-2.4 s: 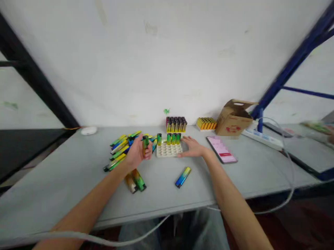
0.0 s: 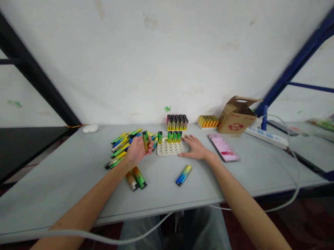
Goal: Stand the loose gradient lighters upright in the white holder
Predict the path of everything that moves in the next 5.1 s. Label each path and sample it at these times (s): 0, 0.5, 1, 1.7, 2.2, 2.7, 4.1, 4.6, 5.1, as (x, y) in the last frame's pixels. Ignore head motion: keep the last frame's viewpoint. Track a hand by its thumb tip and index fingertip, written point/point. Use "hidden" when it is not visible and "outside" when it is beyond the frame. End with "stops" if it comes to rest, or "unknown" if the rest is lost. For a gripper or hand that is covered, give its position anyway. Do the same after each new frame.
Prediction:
green-yellow gradient lighter: (146, 140) (152, 142) (160, 143) (168, 138) (164, 138) stops
green-yellow gradient lighter: (117, 159) (117, 159) (117, 159) (117, 159) (117, 159) (117, 159) (117, 159) (119, 163) (139, 153)
left hand: (145, 136)/(150, 139) (159, 144)/(158, 141) (165, 152)/(167, 151) (160, 141)/(160, 141) (151, 137)/(151, 139) (146, 134)/(151, 139) (136, 147)/(136, 146) (130, 156)/(134, 151) (146, 153)/(149, 148)

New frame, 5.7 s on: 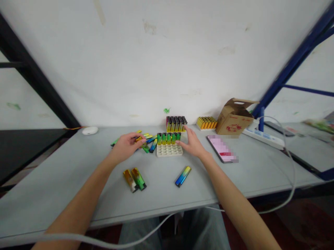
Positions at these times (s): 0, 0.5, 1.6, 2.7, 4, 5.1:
green-yellow gradient lighter: (144, 147) (151, 140) (160, 147) (147, 145) (142, 143) (156, 146)
left hand: (148, 140)/(146, 140) (148, 135)/(147, 136) (163, 149)/(164, 150) (147, 133)/(145, 151) (143, 136)/(143, 150) (160, 145)/(161, 145)
right hand: (176, 141)/(182, 125) (165, 150)/(163, 137) (169, 145)/(166, 147) (180, 135)/(181, 132) (178, 137)/(179, 136) (176, 138)/(172, 137)

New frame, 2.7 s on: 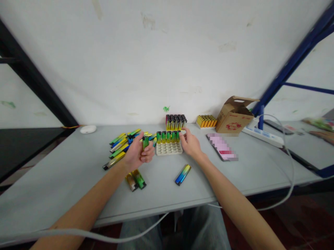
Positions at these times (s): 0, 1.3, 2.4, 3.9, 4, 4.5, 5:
green-yellow gradient lighter: (146, 143) (141, 142) (155, 145) (159, 140) stops
green-yellow gradient lighter: (139, 179) (139, 179) (139, 179) (139, 179) (139, 179) (139, 178) (146, 168)
left hand: (146, 131)/(144, 150) (142, 135)/(142, 148) (160, 144)/(160, 143) (148, 139)/(146, 142) (151, 147)/(145, 149) (138, 184)/(146, 170) (147, 171)/(145, 168)
right hand: (180, 134)/(180, 130) (178, 136)/(179, 135) (175, 137)/(171, 136) (163, 141)/(160, 139) (163, 141)/(159, 137) (168, 141)/(165, 131) (174, 137)/(174, 126)

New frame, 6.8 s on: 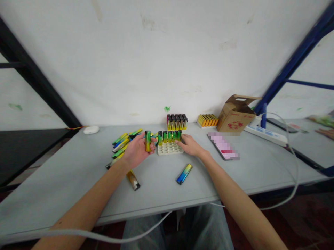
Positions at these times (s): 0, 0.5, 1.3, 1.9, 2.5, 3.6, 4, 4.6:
green-yellow gradient lighter: (148, 141) (146, 141) (146, 142) (147, 144) (148, 144) (160, 146) (162, 147) (167, 139)
left hand: (146, 133)/(155, 139) (144, 133)/(150, 142) (147, 138)/(147, 147) (149, 140)/(149, 149) (147, 139)/(150, 148) (166, 149)/(169, 151) (167, 149)/(169, 153) (158, 139)/(158, 141)
right hand: (175, 141)/(179, 143) (175, 141)/(179, 142) (175, 142)/(177, 136) (175, 142)/(177, 138) (175, 142)/(178, 140) (170, 143)/(166, 139) (165, 144)/(165, 139) (171, 138)/(170, 136)

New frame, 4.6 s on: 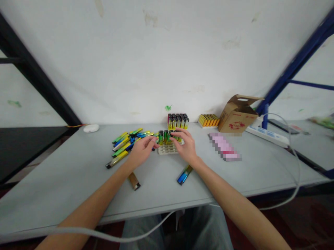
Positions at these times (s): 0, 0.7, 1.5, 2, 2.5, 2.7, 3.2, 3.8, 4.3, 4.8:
green-yellow gradient lighter: (121, 150) (121, 150) (121, 150) (121, 150) (121, 150) (121, 150) (126, 143) (132, 136) (157, 133) (168, 144)
gold-silver gradient lighter: (117, 160) (117, 160) (117, 160) (117, 160) (117, 160) (117, 160) (126, 161) (120, 157) stops
blue-yellow gradient lighter: (139, 144) (139, 144) (139, 144) (139, 144) (143, 141) (145, 141) (147, 145) stops
blue-yellow gradient lighter: (134, 144) (134, 144) (134, 144) (134, 144) (136, 145) (137, 145) (140, 146) stops
left hand: (159, 138)/(159, 141) (144, 134)/(148, 138) (127, 129)/(126, 126) (121, 133)/(125, 131) (149, 146)/(146, 139) (148, 146)/(144, 138) (132, 144)/(137, 137) (135, 137)/(134, 135) (152, 135)/(146, 135) (166, 148)/(166, 154)
right hand: (172, 137)/(171, 135) (170, 138)/(167, 136) (170, 138)/(167, 135) (177, 136)/(175, 131) (182, 134)/(182, 127) (182, 134)/(183, 127) (182, 134)/(182, 127) (182, 134)/(182, 127) (168, 146)/(167, 135) (168, 142)/(169, 137)

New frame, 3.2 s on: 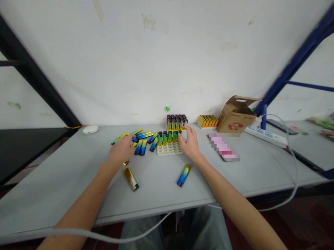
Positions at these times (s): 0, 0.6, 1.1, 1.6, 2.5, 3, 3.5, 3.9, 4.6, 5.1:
green-yellow gradient lighter: (124, 145) (130, 138) (153, 135) (165, 146) (179, 136) (183, 138) (184, 138) (184, 138) stops
gold-silver gradient lighter: (124, 162) (117, 159) stops
left hand: (131, 146)/(136, 138) (134, 139)/(133, 136) (150, 136)/(145, 137) (164, 149)/(164, 155) (162, 149)/(169, 156) (160, 146)/(165, 152) (160, 146)/(165, 153) (160, 147)/(166, 154) (163, 151)/(167, 158) (163, 152)/(167, 158)
right hand: (180, 135)/(181, 128) (180, 135)/(180, 128) (166, 147)/(166, 136) (166, 143)/(167, 138) (179, 128)/(175, 132) (188, 123)/(185, 142) (187, 125)/(186, 143) (187, 126)/(185, 143) (186, 126)/(186, 142) (182, 131)/(183, 142)

